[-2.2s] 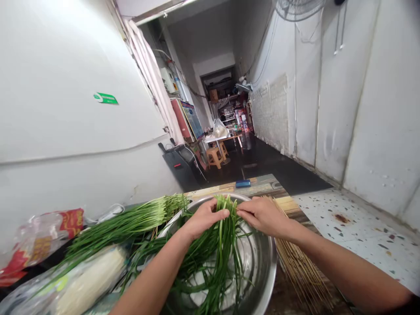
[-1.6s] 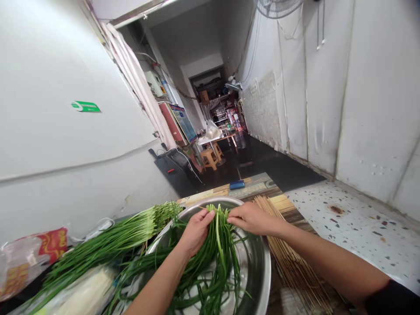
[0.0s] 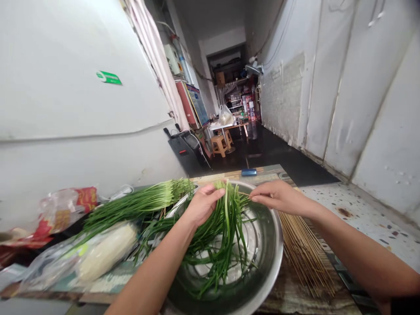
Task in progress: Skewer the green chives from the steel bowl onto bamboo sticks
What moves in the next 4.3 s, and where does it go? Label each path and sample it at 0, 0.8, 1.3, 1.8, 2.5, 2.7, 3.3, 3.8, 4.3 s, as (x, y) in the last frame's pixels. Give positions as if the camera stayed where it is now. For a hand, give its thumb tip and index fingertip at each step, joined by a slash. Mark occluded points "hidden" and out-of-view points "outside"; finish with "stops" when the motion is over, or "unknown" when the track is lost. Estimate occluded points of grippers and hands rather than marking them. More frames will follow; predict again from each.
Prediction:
bamboo skewer threaded with chives: (227, 213) (188, 88) (225, 218) (238, 242) (232, 233) (232, 227) stops
single chive stalk: hidden hidden hidden hidden hidden (195, 211) (196, 218) (198, 216) (203, 216)
left hand: (225, 190)/(226, 183) (204, 121)/(213, 109) (228, 244)/(229, 246) (221, 216)/(221, 214) (213, 197)/(214, 201) (223, 190)/(223, 187) (221, 198)/(222, 194) (222, 188)/(222, 187) (224, 190)/(224, 188)
right hand: (252, 199)/(250, 203) (251, 75)/(238, 80) (258, 190)/(264, 198) (262, 211)/(268, 217) (250, 207)/(258, 215) (253, 204)/(252, 208) (254, 205)/(251, 205) stops

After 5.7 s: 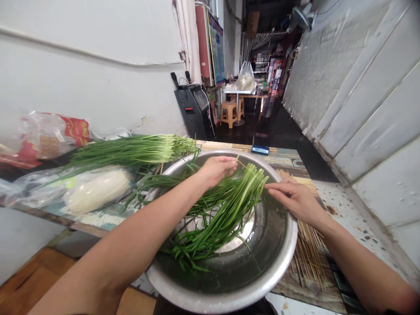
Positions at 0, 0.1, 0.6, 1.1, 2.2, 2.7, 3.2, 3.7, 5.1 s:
bamboo skewer threaded with chives: (236, 203) (236, 203) (237, 203) (237, 203) (238, 203) (237, 202) (239, 204) (249, 219) (241, 208)
left hand: (237, 164)/(237, 161) (237, 164)/(237, 162) (238, 164)/(238, 162) (238, 163)/(238, 161) (240, 163)/(237, 160) (242, 162)/(240, 160) (237, 169)/(241, 166) (239, 190)/(235, 186) (229, 180)/(233, 177)
right hand: (271, 190)/(264, 188) (271, 190)/(264, 188) (271, 190)/(264, 188) (271, 190)/(264, 188) (272, 190)/(264, 189) (273, 189)/(265, 188) (277, 193)/(270, 196) (285, 211)/(300, 225) (272, 195)/(280, 206)

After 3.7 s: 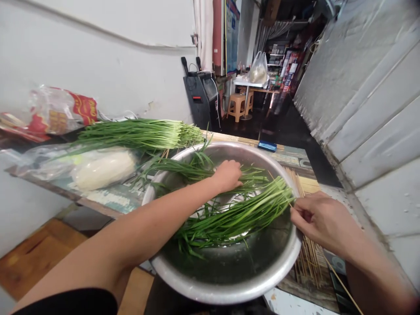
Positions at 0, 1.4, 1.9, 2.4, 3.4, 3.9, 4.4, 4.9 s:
bamboo skewer threaded with chives: (253, 213) (246, 201) stops
left hand: (243, 184)/(239, 180) (235, 173)/(239, 170) (237, 185)/(239, 186) (236, 182)/(237, 184) (244, 159)/(245, 158) (253, 161)/(251, 159) stops
right hand: (292, 210)/(306, 224) (280, 192)/(287, 204) (280, 193)/(287, 204) (280, 192)/(287, 204) (281, 190)/(288, 205) (281, 190)/(285, 204) stops

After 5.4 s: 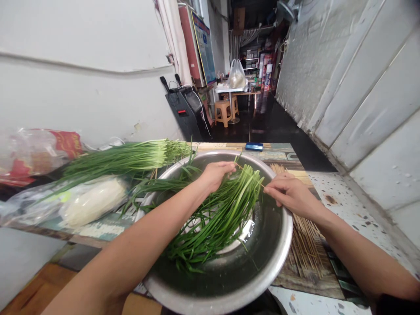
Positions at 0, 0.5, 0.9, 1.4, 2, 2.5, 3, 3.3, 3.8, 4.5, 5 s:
single chive stalk: hidden hidden hidden hidden hidden (194, 186) (196, 184) (211, 187) stops
left hand: (238, 166)/(236, 164) (240, 166)/(238, 165) (233, 169)/(238, 167) (227, 178)/(227, 177) (229, 171)/(232, 172) (227, 178)/(227, 178) (223, 170)/(225, 169) (238, 168)/(239, 164) stops

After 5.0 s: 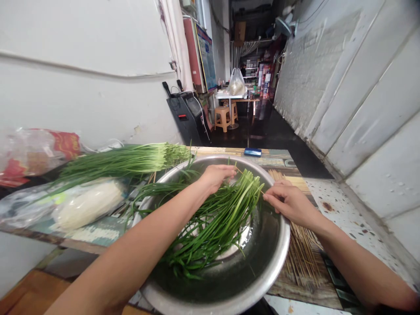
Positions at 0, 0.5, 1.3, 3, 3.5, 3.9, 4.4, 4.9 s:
left hand: (238, 173)/(237, 170) (237, 173)/(236, 170) (238, 173)/(237, 169) (220, 209)/(229, 177) (213, 206)/(214, 186) (202, 178)/(201, 173) (208, 169)/(208, 165) unknown

